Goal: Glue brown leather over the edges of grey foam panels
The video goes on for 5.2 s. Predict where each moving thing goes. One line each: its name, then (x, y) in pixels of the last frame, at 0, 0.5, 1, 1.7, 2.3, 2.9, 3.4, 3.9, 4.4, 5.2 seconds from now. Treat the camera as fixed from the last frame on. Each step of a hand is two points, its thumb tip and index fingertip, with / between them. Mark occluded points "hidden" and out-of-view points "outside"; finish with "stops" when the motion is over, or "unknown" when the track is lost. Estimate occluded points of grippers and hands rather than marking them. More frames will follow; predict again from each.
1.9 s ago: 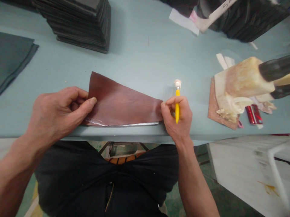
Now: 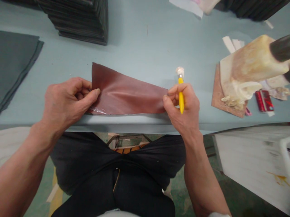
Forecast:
yellow-handled glue brush: (181, 89) (177, 92) (177, 91) (178, 90) (177, 91) (175, 90) stops
right hand: (165, 98)/(168, 95) (162, 101)/(165, 98) (162, 100)/(165, 98) (162, 97)/(166, 96) (161, 98)/(166, 96) (159, 101)/(163, 96) stops

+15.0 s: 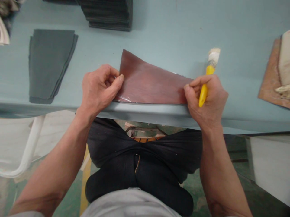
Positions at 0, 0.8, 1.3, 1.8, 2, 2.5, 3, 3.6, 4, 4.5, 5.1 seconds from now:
brown leather piece: (152, 83) (152, 83) (152, 83) (152, 83) (152, 83) (151, 84) (152, 85) (146, 84) stops
yellow-handled glue brush: (208, 76) (210, 76) (210, 76) (209, 76) (209, 76) (208, 77) (209, 76) (224, 78) (231, 77) (194, 67) (170, 68)
right hand: (187, 87)/(191, 86) (189, 86)/(192, 86) (188, 86)/(192, 86) (187, 86)/(190, 86) (188, 86)/(191, 86) (186, 86)/(190, 86) (186, 87)/(190, 87) (202, 81)/(206, 83) (206, 80)/(212, 82) (166, 82)/(172, 83) (139, 94)/(154, 83)

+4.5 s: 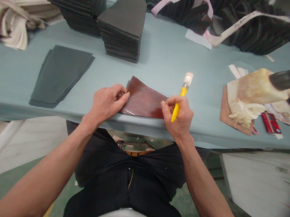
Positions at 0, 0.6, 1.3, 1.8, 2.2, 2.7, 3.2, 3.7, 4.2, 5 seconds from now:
yellow-handled glue brush: (182, 96) (166, 94) stops
left hand: (126, 95)/(125, 97) (127, 96)/(126, 98) (127, 95)/(125, 98) (125, 87)/(122, 99) (129, 98)/(125, 98) (127, 97)/(123, 100) (126, 96)/(121, 101) (128, 99)/(121, 104) (129, 98)/(120, 105) (128, 103)/(120, 108)
right hand: (163, 103)/(167, 103) (141, 109)/(153, 102) (140, 108)/(152, 100) (140, 108)/(151, 100) (140, 107)/(152, 100) (142, 108)/(152, 100) stops

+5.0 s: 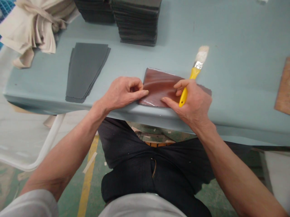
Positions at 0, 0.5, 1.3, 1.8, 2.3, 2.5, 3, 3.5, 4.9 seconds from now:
right hand: (163, 98)/(174, 88) (162, 98)/(174, 88) (168, 95)/(173, 89) stops

